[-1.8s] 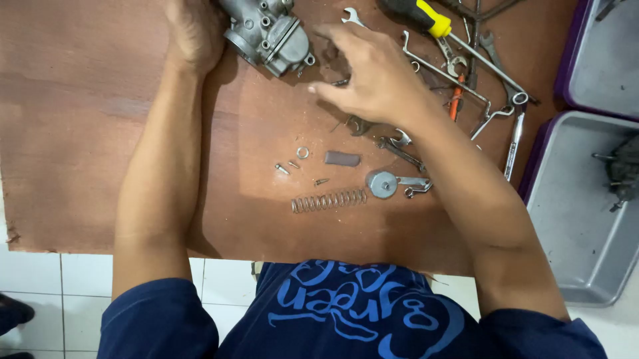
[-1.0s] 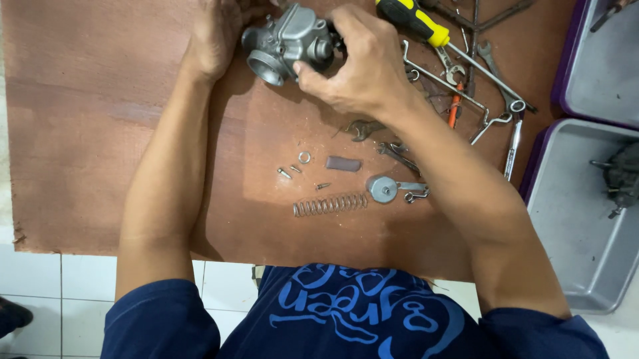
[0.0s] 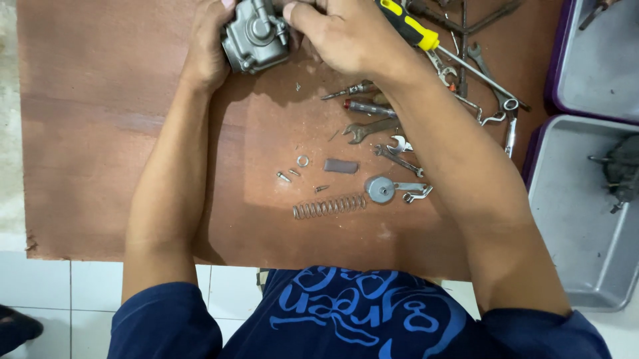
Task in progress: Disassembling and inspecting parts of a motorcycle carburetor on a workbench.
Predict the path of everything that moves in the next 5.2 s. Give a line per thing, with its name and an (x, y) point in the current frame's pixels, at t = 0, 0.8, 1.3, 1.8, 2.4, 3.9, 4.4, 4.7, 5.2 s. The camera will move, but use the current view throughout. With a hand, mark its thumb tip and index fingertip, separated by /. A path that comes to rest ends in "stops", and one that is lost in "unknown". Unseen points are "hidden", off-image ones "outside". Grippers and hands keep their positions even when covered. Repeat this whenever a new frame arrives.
gray metal carburetor: (257, 36) (268, 55) (270, 42) (273, 40) (267, 36) (260, 28) (250, 24) (249, 23) (245, 21)
dark brown-handled screwdriver: (360, 88) hidden hidden hidden hidden (364, 68) (368, 53) (380, 47) (333, 11)
left hand: (222, 4)/(238, 11) (237, 15)/(265, 8) (201, 8)/(273, 5) (202, 8)/(274, 3) (265, 60)/(273, 10) (242, 30)/(254, 1) (229, 17)/(259, 1) (220, 14)/outside outside
right hand: (297, 9)/(295, 29) (287, 97)/(289, 21) (291, 73)/(295, 14) (296, 69)/(299, 13) (282, 68)/(291, 3) (380, 77)/(382, 59) (369, 62)/(371, 37) (370, 52)/(375, 33) (299, 42)/outside

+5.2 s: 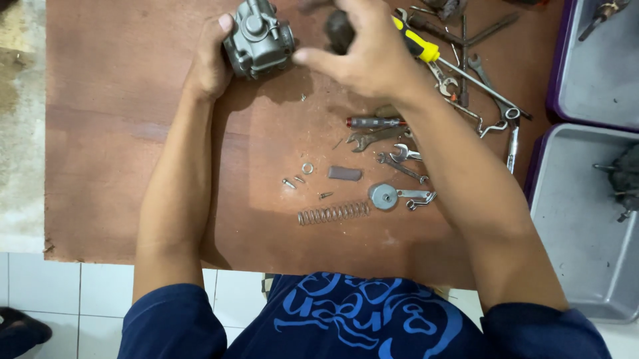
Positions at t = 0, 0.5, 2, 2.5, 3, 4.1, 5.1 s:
gray metal carburetor: (259, 41) (266, 53) (293, 70) (292, 72) (291, 74) stops
dark brown-handled screwdriver: (338, 32) (301, 49) (377, 36) (353, 61) (339, 63) (329, 74) (322, 67)
left hand: (227, 22)/(270, 10) (218, 17)/(281, 26) (278, 67)/(290, 55) (279, 70)/(292, 57) (279, 73)/(291, 58) (276, 73)/(290, 62) (278, 74)/(292, 68)
right hand: (308, 60)/(308, 10) (281, 86)/(282, 30) (366, 42)/(368, 8) (342, 74)/(361, 30) (329, 83)/(324, 19) (308, 89)/(317, 46) (313, 88)/(315, 36)

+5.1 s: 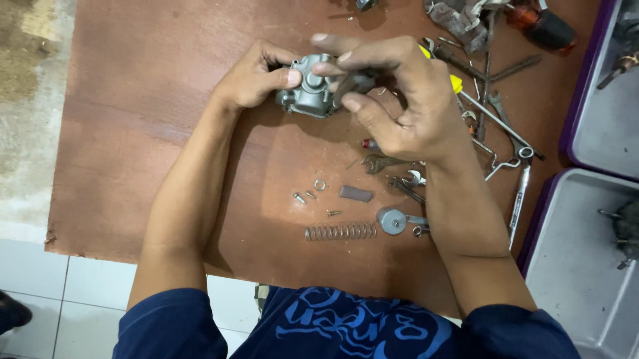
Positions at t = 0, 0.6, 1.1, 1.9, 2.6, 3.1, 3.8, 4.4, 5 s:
dark brown-handled screwdriver: (354, 85) (351, 90) (355, 94) (359, 93) (358, 83) (359, 92) (362, 86) (358, 111) (355, 112)
right hand: (341, 103)/(355, 55) (344, 107)/(345, 72) (338, 117)/(352, 66) (350, 105)/(353, 66) (351, 101)/(356, 60) (345, 110)/(362, 67) (378, 97)/(368, 57) (326, 120)/(336, 106) (329, 122)/(334, 108)

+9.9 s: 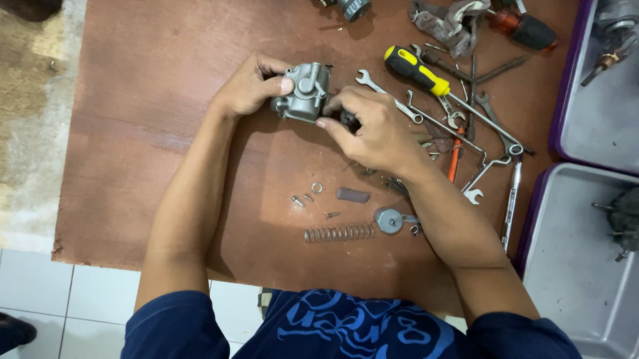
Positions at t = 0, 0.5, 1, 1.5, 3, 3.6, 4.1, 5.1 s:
dark brown-handled screwdriver: (347, 118) (348, 117) (350, 117) (349, 118) (365, 96) (345, 99) (342, 96) (342, 92)
right hand: (324, 124)/(328, 114) (321, 126)/(329, 114) (320, 128)/(331, 116) (321, 127)/(330, 114) (349, 94)/(358, 78) (318, 110)/(337, 83) (336, 105)/(340, 69) (340, 111)/(345, 69)

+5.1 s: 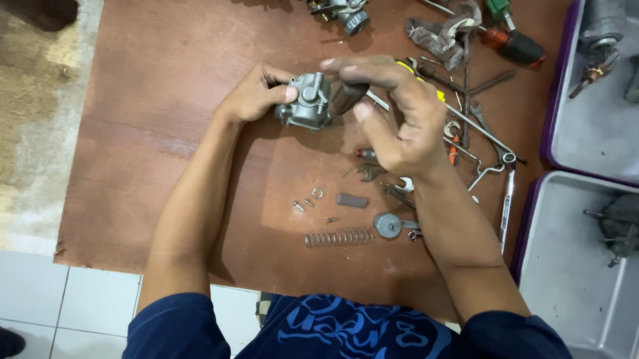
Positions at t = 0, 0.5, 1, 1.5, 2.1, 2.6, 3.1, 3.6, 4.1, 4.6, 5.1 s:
dark brown-handled screwdriver: (346, 98) (352, 98) (349, 95) (364, 94) (347, 124) (346, 128) (346, 127) (346, 126) (352, 129) (328, 204) (349, 110)
small dark screw: hidden hidden hidden hidden hidden hidden hidden hidden (323, 125) (325, 174) (326, 213)
right hand: (344, 116)/(349, 76) (350, 107)/(353, 74) (342, 112)/(345, 70) (376, 97)/(364, 70) (328, 129)/(329, 118) (330, 130)/(331, 122) (328, 130)/(330, 121) (325, 133)/(334, 115) (335, 131)/(329, 121) (335, 211)/(342, 207) (305, 131)/(328, 65)

